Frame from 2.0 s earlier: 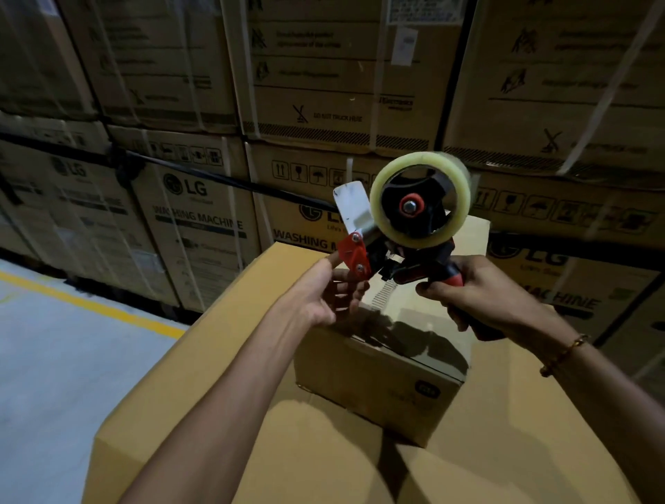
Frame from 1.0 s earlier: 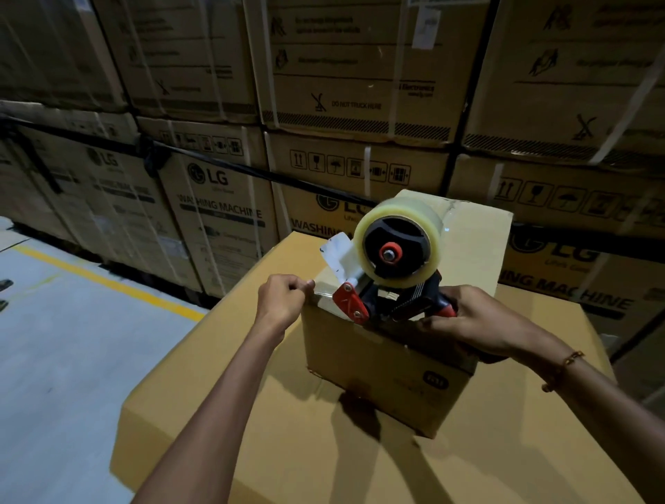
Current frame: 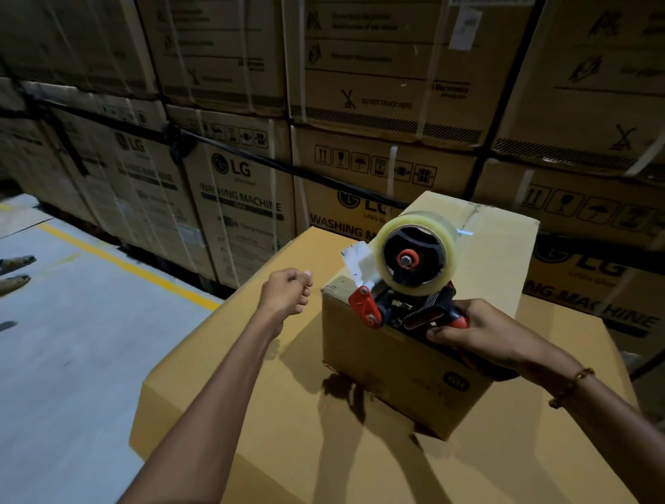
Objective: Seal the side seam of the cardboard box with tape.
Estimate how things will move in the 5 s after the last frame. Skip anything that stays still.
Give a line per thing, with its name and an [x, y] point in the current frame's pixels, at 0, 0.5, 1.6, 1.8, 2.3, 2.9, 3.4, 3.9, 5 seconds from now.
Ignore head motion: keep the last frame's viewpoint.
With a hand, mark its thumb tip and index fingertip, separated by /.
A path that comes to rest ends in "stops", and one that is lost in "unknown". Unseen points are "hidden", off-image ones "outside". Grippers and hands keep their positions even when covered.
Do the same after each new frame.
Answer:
red and black tape dispenser with clear tape roll: [412, 283] [398, 283] [400, 298] [424, 307] [462, 333] [496, 355] [499, 362] [643, 428] outside
small cardboard box with Mi logo: [420, 341] [420, 341] [420, 341] [420, 341] [420, 341] [420, 323] [427, 361] [446, 314] [490, 328]
left hand: [307, 271]/[311, 286] [325, 270]/[321, 290] [314, 283]/[325, 288] [311, 290]/[324, 291] [306, 298]/[320, 294] [370, 299]/[340, 276] [387, 316]/[353, 277] [395, 317]/[365, 278] [440, 336]/[406, 295]
right hand: [429, 334]/[429, 327] [426, 333]/[430, 328] [418, 330]/[430, 329] [421, 328]/[436, 328] [431, 330]/[443, 327] [502, 370]/[509, 370] [507, 365]/[521, 357] [561, 398]/[564, 386] [618, 440]/[634, 435]

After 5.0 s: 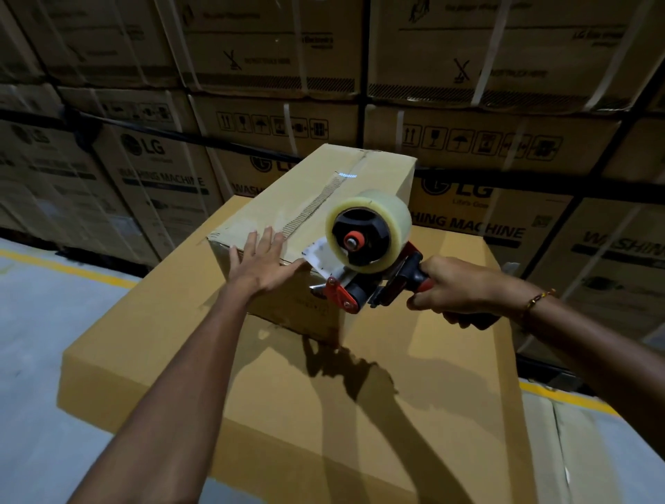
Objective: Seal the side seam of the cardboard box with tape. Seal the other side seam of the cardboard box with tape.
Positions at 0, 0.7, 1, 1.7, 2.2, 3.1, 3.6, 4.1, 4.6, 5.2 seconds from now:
red and black tape dispenser with clear tape roll: [372, 263] [376, 261] [373, 262] [423, 282] [420, 316] [406, 310] stops
small cardboard box with Mi logo: [310, 234] [311, 228] [315, 228] [322, 230] [326, 228] [331, 230] [327, 232] [297, 225] [289, 226] [286, 227]
left hand: [302, 257]/[280, 230] [304, 251]/[295, 234] [307, 208]/[322, 230] [335, 267]/[323, 251] [352, 290]/[325, 252] [306, 275]/[309, 289] [286, 294]/[283, 299] [217, 242]/[218, 252] [219, 248]/[211, 256] [212, 246]/[205, 233]
right hand: [409, 300]/[419, 294] [402, 303]/[411, 300] [400, 304]/[404, 300] [428, 327]/[433, 328] [402, 342]/[408, 346] [311, 272]/[324, 264] [323, 296]/[326, 268] [250, 252]/[263, 249] [225, 246]/[247, 242] [233, 255]/[244, 238]

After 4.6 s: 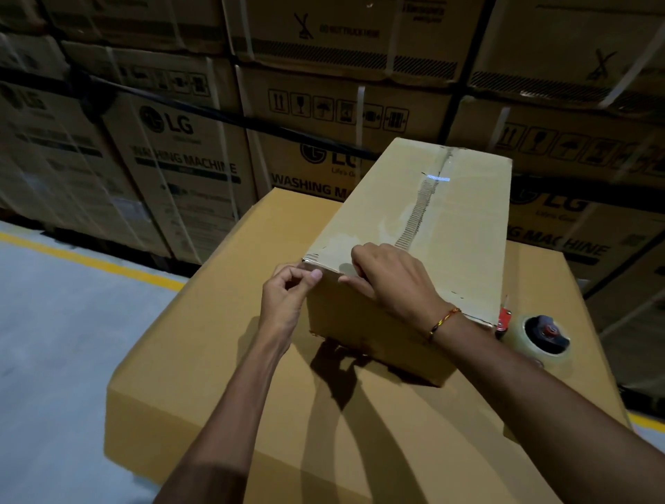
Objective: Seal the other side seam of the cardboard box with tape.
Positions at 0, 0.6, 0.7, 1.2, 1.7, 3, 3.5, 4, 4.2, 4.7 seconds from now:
small cardboard box with Mi logo: [410, 249] [412, 251] [413, 251] [411, 255] [407, 254] [342, 219] [338, 230] [314, 247] [333, 247] [378, 259]
left hand: [319, 272]/[312, 283] [328, 276]/[310, 256] [330, 266]/[306, 249] [318, 245]/[316, 256] [316, 249]/[318, 251] [288, 253]/[319, 217] [350, 239]/[314, 254] [312, 251]/[239, 258] [305, 258]/[266, 244] [317, 233]/[318, 213]
right hand: [340, 275]/[365, 270] [346, 286]/[363, 265] [351, 289]/[368, 269] [397, 304]/[405, 277] [492, 275]/[466, 268] [462, 195]/[488, 180] [461, 222]/[465, 225] [367, 321]/[380, 313] [428, 281]/[436, 285] [472, 272]/[481, 278]

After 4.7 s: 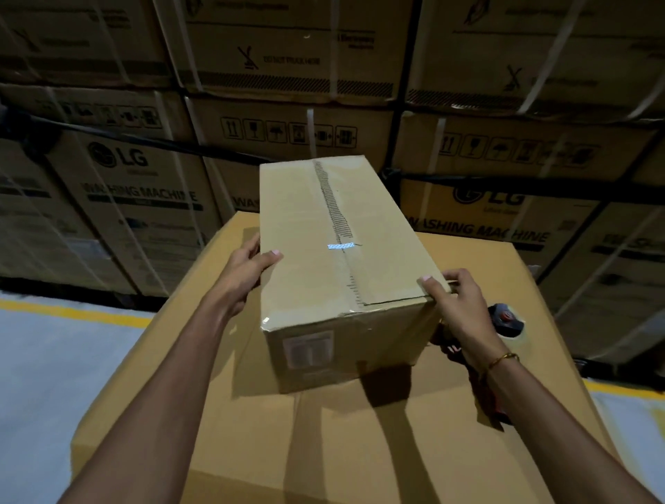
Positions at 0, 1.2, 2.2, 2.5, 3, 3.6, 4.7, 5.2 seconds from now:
red and black tape dispenser with clear tape roll: [501, 330] [502, 326] [442, 176] [384, 170] [378, 175] [405, 184] [444, 193] [461, 192]
small cardboard box with Mi logo: [343, 270] [384, 258] [323, 278] stops
left hand: [279, 252]/[279, 232] [448, 291]/[411, 248] [326, 247]/[337, 240] [323, 191]/[311, 140] [305, 202]/[299, 191] [353, 223]/[364, 231] [333, 222]/[346, 239] [348, 220]/[382, 276]
right hand: [426, 272]/[435, 276] [479, 335]/[487, 352] [415, 216]/[425, 228] [368, 214]/[385, 230] [363, 215]/[378, 234] [398, 234]/[410, 247] [451, 246]/[449, 246] [466, 245]/[453, 248]

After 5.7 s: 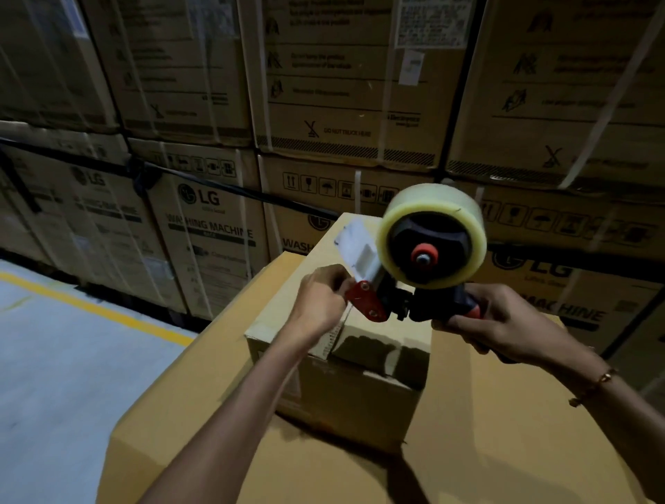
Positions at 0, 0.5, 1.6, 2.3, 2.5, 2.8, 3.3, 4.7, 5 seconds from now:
red and black tape dispenser with clear tape roll: [421, 279] [355, 327] [359, 355] [355, 354] [353, 352] [353, 347] [353, 348] [448, 375] [491, 391]
small cardboard box with Mi logo: [351, 333] [351, 333] [351, 333] [351, 333] [351, 333] [351, 333] [328, 317] [388, 347] [401, 348]
left hand: [350, 279]/[352, 289] [250, 308]/[239, 328] [243, 318]/[239, 327] [245, 321]/[244, 335] [246, 322]/[243, 337] [247, 321]/[243, 344] [252, 313]/[261, 323] [335, 350]/[293, 319] [347, 352]/[293, 320]
right hand: [436, 321]/[436, 312] [384, 362]/[388, 349] [401, 387]/[392, 374] [388, 395]/[391, 382] [386, 392]/[387, 377] [384, 386]/[387, 373] [384, 383]/[387, 370] [486, 410]/[495, 395] [537, 434]/[549, 426]

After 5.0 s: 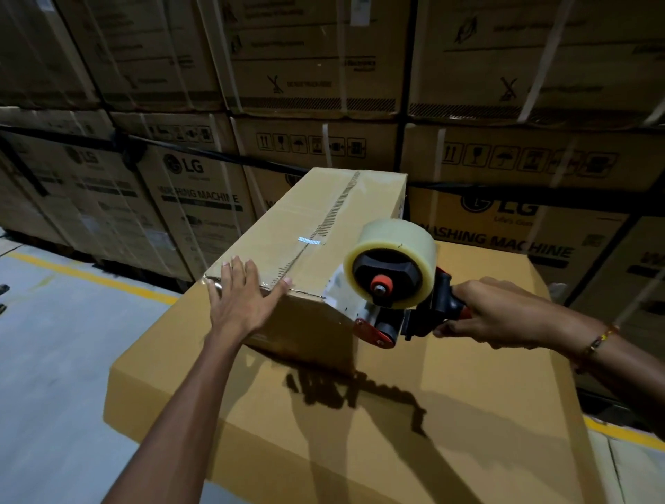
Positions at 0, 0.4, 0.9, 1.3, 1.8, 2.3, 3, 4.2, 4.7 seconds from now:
red and black tape dispenser with clear tape roll: [392, 294] [378, 291] [384, 293] [400, 298] [449, 314] [429, 332] [437, 323] stops
small cardboard box with Mi logo: [314, 262] [310, 261] [306, 259] [301, 257] [318, 252] [332, 243] [303, 236] [256, 240] [230, 241]
left hand: [288, 278]/[247, 258] [306, 283]/[283, 259] [314, 231]/[336, 252] [339, 219]/[353, 230] [360, 287]/[352, 266] [373, 311]/[355, 273] [323, 297]/[310, 292] [251, 280]/[248, 259] [213, 280]/[210, 283]
right hand: [432, 327]/[444, 321] [411, 324]/[422, 320] [409, 330]/[419, 329] [412, 339]/[417, 339] [435, 342]/[447, 349] [409, 340]/[412, 349] [327, 304]/[351, 291] [301, 294]/[312, 288] [240, 282]/[260, 280]

